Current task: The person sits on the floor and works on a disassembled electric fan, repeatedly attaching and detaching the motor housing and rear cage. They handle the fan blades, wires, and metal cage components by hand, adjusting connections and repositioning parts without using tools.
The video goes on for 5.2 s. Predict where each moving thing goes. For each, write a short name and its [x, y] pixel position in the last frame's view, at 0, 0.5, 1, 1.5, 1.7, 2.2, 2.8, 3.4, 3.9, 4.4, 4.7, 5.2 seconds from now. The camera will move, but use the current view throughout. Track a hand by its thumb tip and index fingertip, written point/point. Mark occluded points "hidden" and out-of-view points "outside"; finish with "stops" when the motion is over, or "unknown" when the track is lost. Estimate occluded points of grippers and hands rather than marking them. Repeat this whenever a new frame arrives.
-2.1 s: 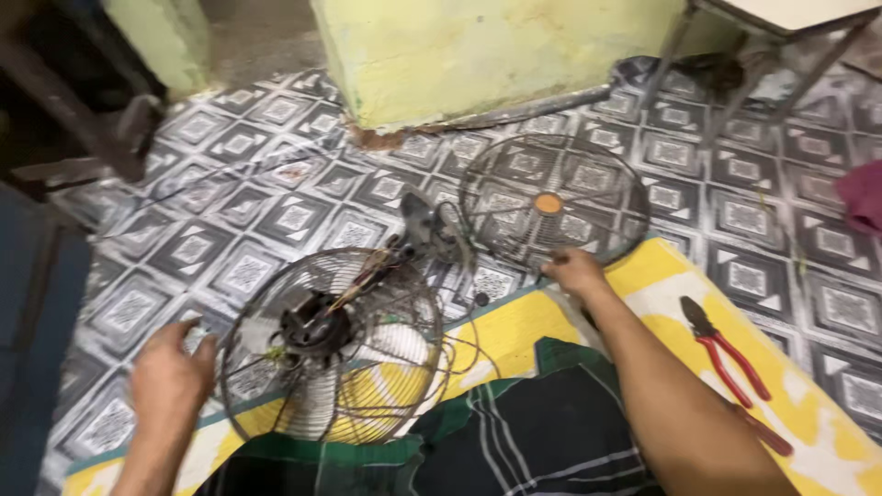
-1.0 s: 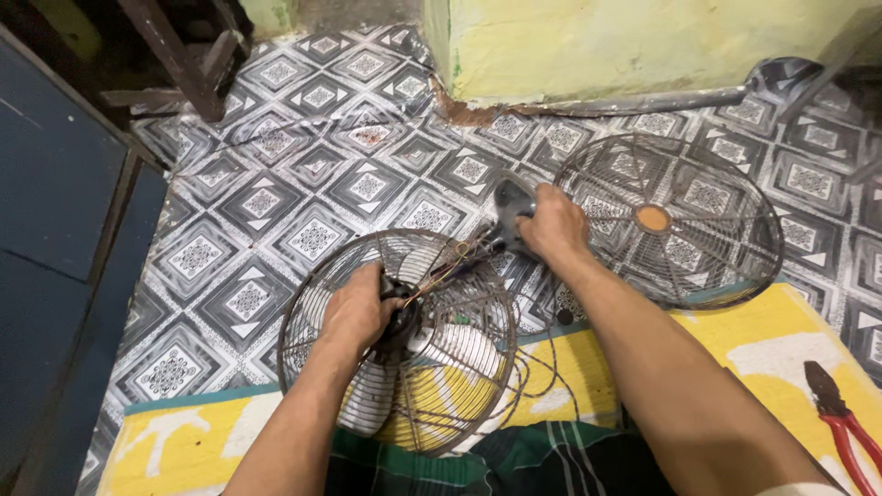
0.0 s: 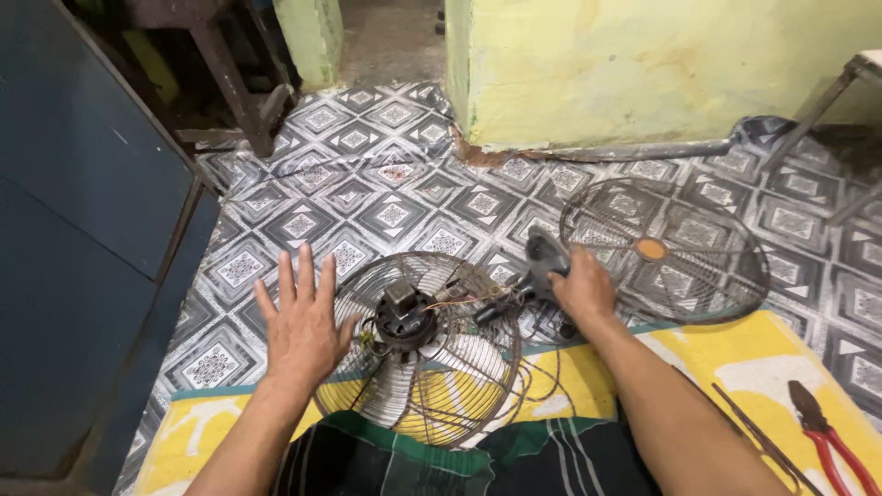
black fan base with neck: [542, 269] [587, 294] [587, 294] [587, 294] [557, 281] [546, 270] [527, 232] [506, 238] [495, 238] stops
left hand: [356, 316]/[326, 254] [437, 339]/[414, 284] [430, 336]/[417, 296] [417, 333]/[384, 283] [410, 329]/[373, 279] [408, 333]/[379, 284] [400, 332]/[372, 287] [396, 329]/[365, 288] [392, 324]/[367, 291] [390, 323]/[372, 292] [387, 322]/[369, 292] [377, 318]/[358, 286]
right hand: [548, 276]/[567, 256] [499, 304]/[509, 255] [489, 290]/[496, 244] [532, 270]/[545, 226] [560, 275]/[586, 254] [564, 259]/[570, 253] [543, 209]/[555, 205] [518, 236]/[536, 212] [491, 265]/[480, 275] [450, 235]/[452, 222] [439, 267]/[458, 253] [389, 280]/[393, 261]

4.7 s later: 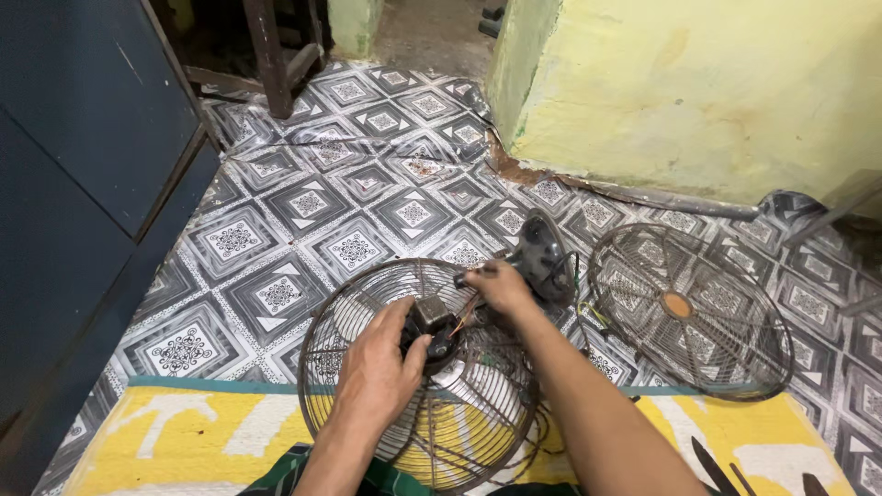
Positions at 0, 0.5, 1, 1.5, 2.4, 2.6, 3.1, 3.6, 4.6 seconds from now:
black fan base with neck: [542, 259] [542, 259] [542, 259] [542, 259] [542, 259] [558, 255] [571, 258] [594, 246] [491, 252]
fan motor with rear cage and blades: [425, 361] [425, 361] [425, 361] [425, 361] [425, 361] [425, 361] [441, 356] [445, 354] [435, 371]
left hand: [425, 339]/[407, 299] [413, 331]/[396, 290] [428, 347]/[403, 291] [440, 373]/[429, 312] [440, 368]/[424, 309] [437, 364]/[420, 307] [441, 363]/[427, 310] [430, 357]/[419, 308] [439, 259]/[429, 237]
right hand: [466, 277]/[486, 264] [424, 286]/[429, 265] [542, 306]/[559, 264] [569, 332]/[592, 269] [570, 311]/[589, 283] [567, 295]/[578, 280] [561, 287]/[573, 286] [553, 294]/[557, 296] [491, 307]/[502, 285]

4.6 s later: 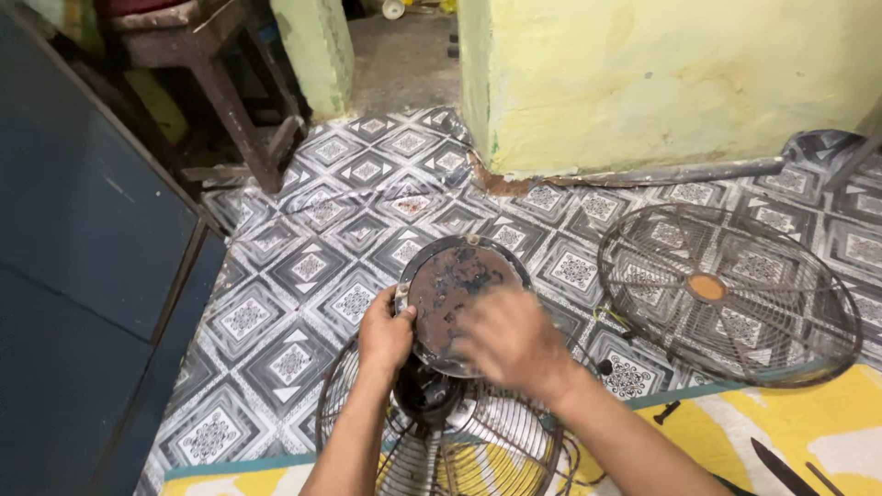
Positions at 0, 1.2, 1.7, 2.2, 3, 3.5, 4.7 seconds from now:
black fan base with neck: [455, 292] [433, 302] [436, 304] [436, 304] [442, 294] [441, 293] [447, 271]
left hand: [414, 307]/[402, 288] [409, 302]/[376, 258] [421, 331]/[371, 266] [429, 324]/[367, 265] [439, 318]/[414, 269] [437, 305]/[414, 264] [408, 264]/[390, 268]
right hand: [460, 349]/[468, 325] [438, 329]/[442, 263] [444, 314]/[442, 265] [444, 307]/[440, 265] [441, 301]/[445, 253] [441, 293]/[445, 251] [428, 309]/[437, 261]

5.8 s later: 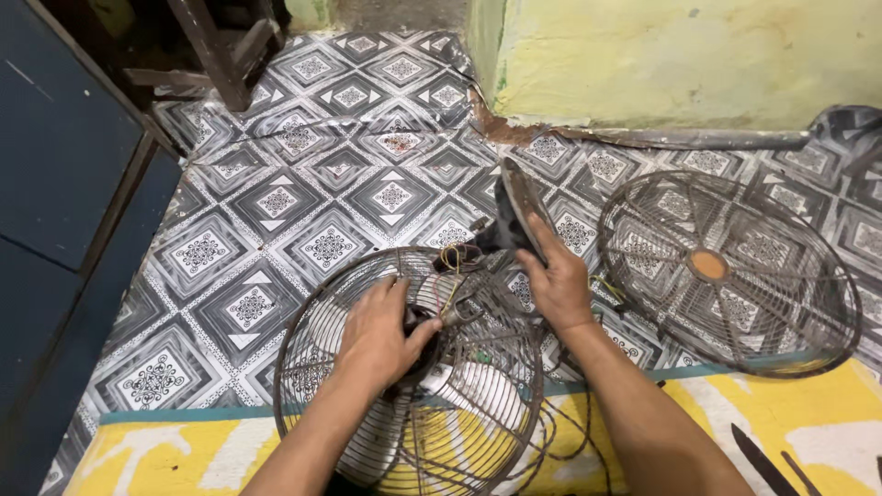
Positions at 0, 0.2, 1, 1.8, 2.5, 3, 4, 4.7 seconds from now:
black fan base with neck: [518, 218] [529, 228] [555, 225] [527, 211] stops
left hand: [435, 318]/[403, 273] [421, 331]/[398, 284] [426, 314]/[398, 271] [424, 299]/[404, 261] [420, 307]/[401, 265] stops
right hand: [520, 254]/[529, 217] [541, 246]/[553, 222] [528, 244]/[527, 233] [476, 317]/[456, 286] [474, 317]/[457, 289] [466, 322]/[452, 290] [462, 321]/[455, 298] [446, 308]/[449, 292]

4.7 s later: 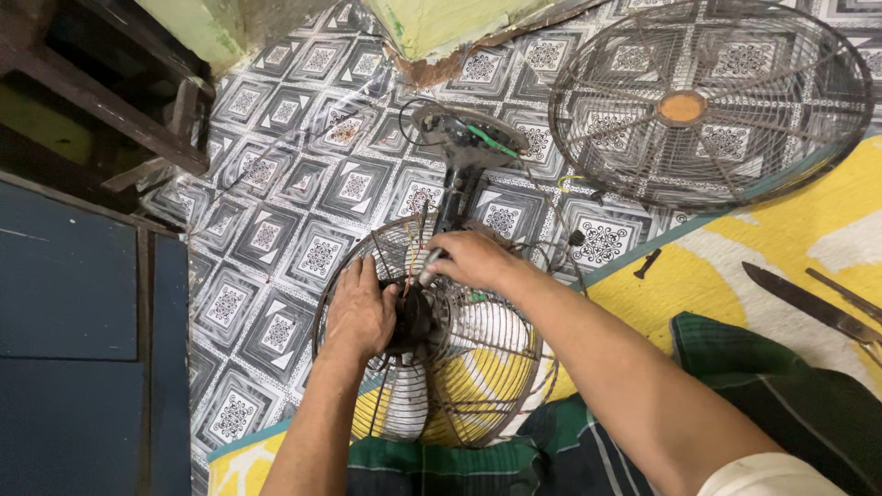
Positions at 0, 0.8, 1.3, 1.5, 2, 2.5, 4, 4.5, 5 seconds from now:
right hand: [429, 270]/[430, 252] [440, 282]/[425, 257] [439, 278]/[419, 252] [435, 280]/[421, 250] [427, 272]/[427, 228] [443, 274]/[430, 246] [439, 273]/[419, 255] [441, 278]/[416, 259] [440, 286]/[412, 256]

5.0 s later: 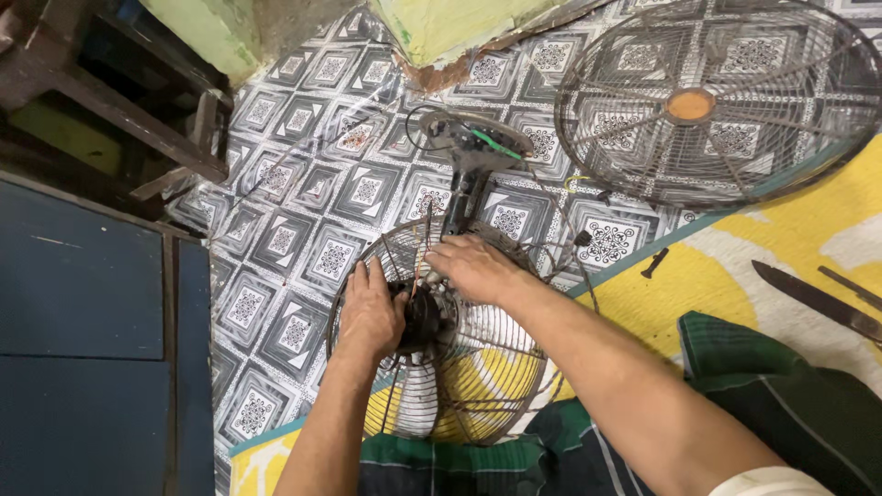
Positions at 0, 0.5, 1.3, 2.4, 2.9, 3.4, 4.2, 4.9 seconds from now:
black fan base with neck: [471, 146] [471, 146] [471, 146] [465, 142] [514, 151] stops
left hand: [405, 293]/[370, 258] [405, 292]/[370, 254] [406, 292]/[370, 255] [406, 295]/[371, 256] [410, 294]/[375, 256] [436, 271]/[388, 235] [453, 244]/[408, 229] [458, 245]/[384, 224]
right hand: [454, 286]/[425, 256] [415, 264]/[428, 212] [440, 311]/[429, 256] [448, 161]/[467, 97] [532, 168]/[549, 134] [534, 156]/[545, 129] [532, 158]/[531, 129] [535, 157]/[539, 129]

